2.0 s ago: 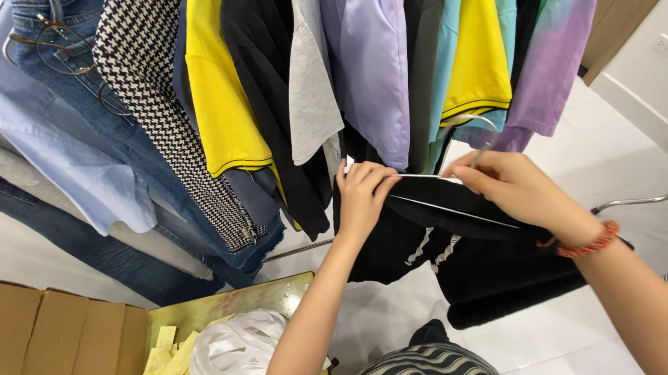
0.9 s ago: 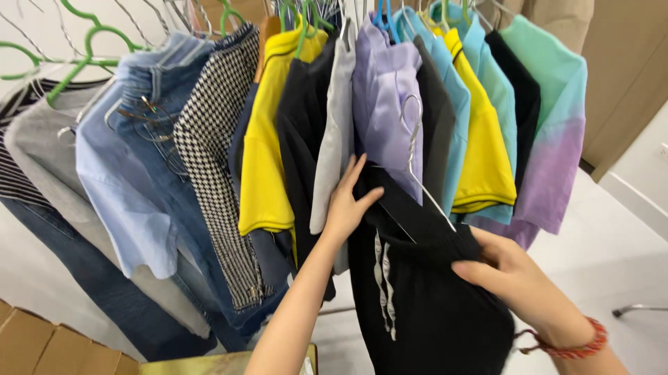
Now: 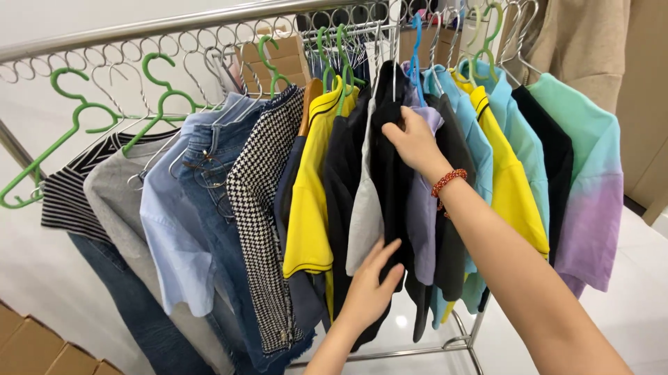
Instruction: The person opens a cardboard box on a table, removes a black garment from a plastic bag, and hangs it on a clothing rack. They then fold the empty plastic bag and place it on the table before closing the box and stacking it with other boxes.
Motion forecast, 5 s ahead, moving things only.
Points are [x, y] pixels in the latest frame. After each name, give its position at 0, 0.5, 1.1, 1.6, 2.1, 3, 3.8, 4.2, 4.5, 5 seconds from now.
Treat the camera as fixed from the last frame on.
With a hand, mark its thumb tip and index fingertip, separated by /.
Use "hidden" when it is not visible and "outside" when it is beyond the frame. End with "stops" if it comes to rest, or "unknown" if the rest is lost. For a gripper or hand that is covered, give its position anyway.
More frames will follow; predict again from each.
black drawstring shorts: [391, 177] [391, 198] [400, 213] [402, 251] hidden hidden hidden hidden hidden hidden
metal wire hanger: [395, 68] [394, 72] [398, 88] hidden hidden hidden hidden hidden hidden hidden
left hand: [400, 267]/[400, 240] [391, 281]/[391, 256] [398, 330]/[399, 310] outside outside unknown
right hand: [387, 127]/[396, 130] [388, 128]/[406, 130] [397, 211]/[407, 182] [373, 373]/[368, 374] outside unknown

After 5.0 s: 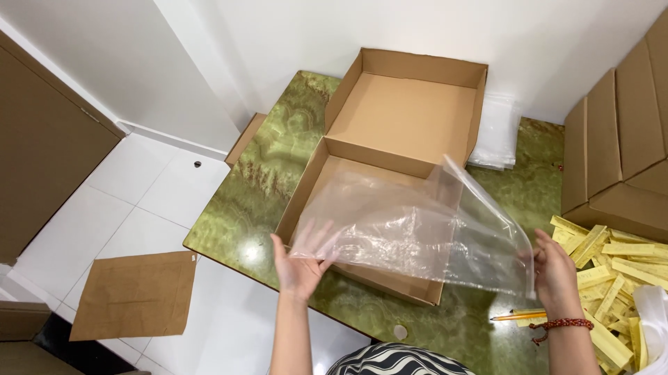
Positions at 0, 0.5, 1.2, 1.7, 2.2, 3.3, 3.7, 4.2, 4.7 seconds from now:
clear plastic zip bag: [412, 231] [399, 230] [393, 244] [391, 233] [381, 251] [383, 227] [375, 238] [386, 231] [365, 223]
left hand: [272, 233]/[316, 219] [293, 232]/[298, 227] [276, 238]/[284, 243] [267, 257]/[270, 258] [261, 210]/[259, 210] [260, 156]/[258, 155] [357, 216]/[360, 210] [477, 304]/[487, 279] [407, 243]/[414, 239]
right hand: [542, 239]/[534, 231] [504, 239]/[500, 237] [485, 216]/[486, 216] [485, 232]/[488, 216] [451, 197]/[452, 192] [487, 208]/[486, 209] [468, 263]/[464, 260] [491, 221]/[503, 205] [411, 237]/[405, 232]

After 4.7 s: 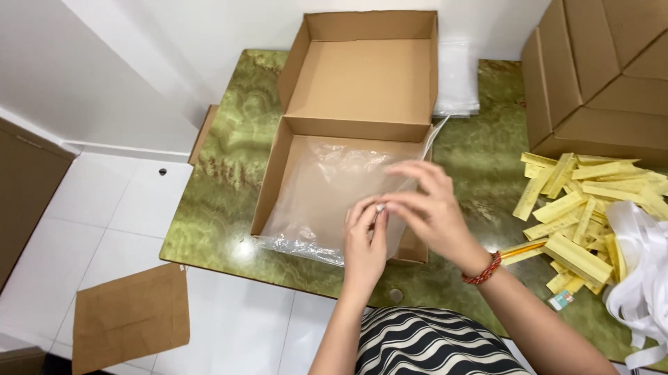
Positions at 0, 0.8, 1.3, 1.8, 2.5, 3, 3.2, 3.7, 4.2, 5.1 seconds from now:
clear plastic zip bag: [339, 198] [330, 197] [342, 215] [305, 213] [328, 208] [335, 193] [336, 186] [342, 194] [306, 215] [302, 231]
left hand: [383, 210]/[389, 204] [341, 223]/[351, 230] [259, 223]/[271, 225] [197, 225]/[206, 224] [285, 252]/[274, 237] [228, 221]/[241, 216] [210, 214]/[215, 205] [237, 190]/[243, 184] [244, 225]/[216, 207] [226, 247]/[232, 246]
right hand: [386, 203]/[378, 200] [345, 221]/[348, 220] [451, 157]/[455, 154] [388, 193]/[395, 165] [399, 156]/[395, 148] [417, 125]/[414, 117] [449, 94]/[447, 83] [413, 137]/[414, 103] [367, 176]/[366, 174] [357, 214]/[361, 201]

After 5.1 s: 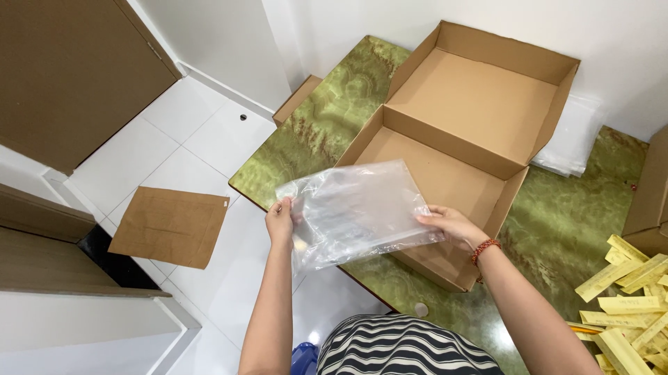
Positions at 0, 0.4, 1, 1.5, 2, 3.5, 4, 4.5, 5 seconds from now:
clear plastic zip bag: [357, 214] [409, 200] [479, 198] [512, 170] [541, 148] [527, 92] stops
brown cardboard mailer box: [454, 142] [454, 142] [429, 138] [380, 127] [376, 128] [382, 116] [381, 119] [381, 117] [377, 123]
left hand: [286, 199]/[291, 199] [332, 178]/[328, 176] [311, 186]/[319, 175] [281, 190]/[289, 179] [378, 195]/[378, 185] [436, 187]/[433, 168] [434, 184]/[431, 167] [434, 186]/[432, 168] [420, 100]/[420, 91]
right hand: [416, 219]/[422, 211] [483, 221]/[483, 206] [550, 230]/[548, 219] [576, 220]/[573, 206] [603, 177]/[613, 170] [531, 116]/[538, 112] [454, 61]/[449, 82] [449, 86]/[460, 85] [438, 127]/[463, 93]

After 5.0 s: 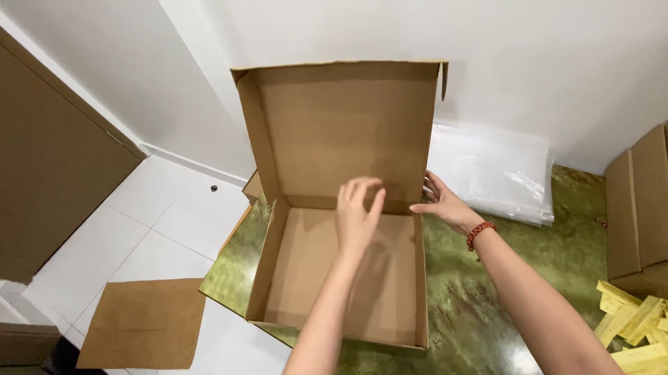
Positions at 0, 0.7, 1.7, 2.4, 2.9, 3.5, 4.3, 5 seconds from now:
brown cardboard mailer box: [344, 208] [333, 249] [353, 267] [352, 264] [423, 262] [459, 253] [462, 252] [456, 260]
left hand: [382, 192]/[381, 183] [329, 221]/[349, 177] [328, 289]/[314, 275] [222, 297]/[244, 294] [246, 261]/[289, 268] [300, 244]/[299, 228] [310, 229]/[310, 206] [364, 245]/[336, 204]
right hand: [406, 211]/[424, 169] [430, 253]/[437, 204] [446, 291]/[441, 276] [477, 263]/[460, 259] [610, 250]/[580, 254] [658, 260]/[638, 296] outside [616, 245]/[621, 240]

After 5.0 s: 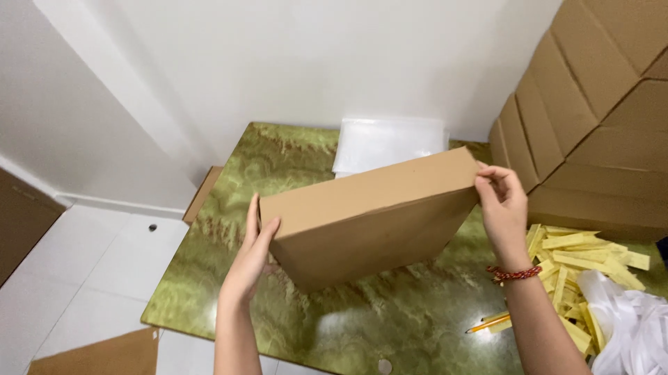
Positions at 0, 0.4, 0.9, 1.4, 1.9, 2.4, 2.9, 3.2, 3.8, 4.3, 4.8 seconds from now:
brown cardboard mailer box: [371, 219] [395, 164] outside hidden outside outside outside outside outside outside outside
left hand: [282, 213]/[258, 188] [242, 211]/[211, 151] unknown
right hand: [477, 179]/[479, 175] [554, 134]/[586, 106] outside unknown

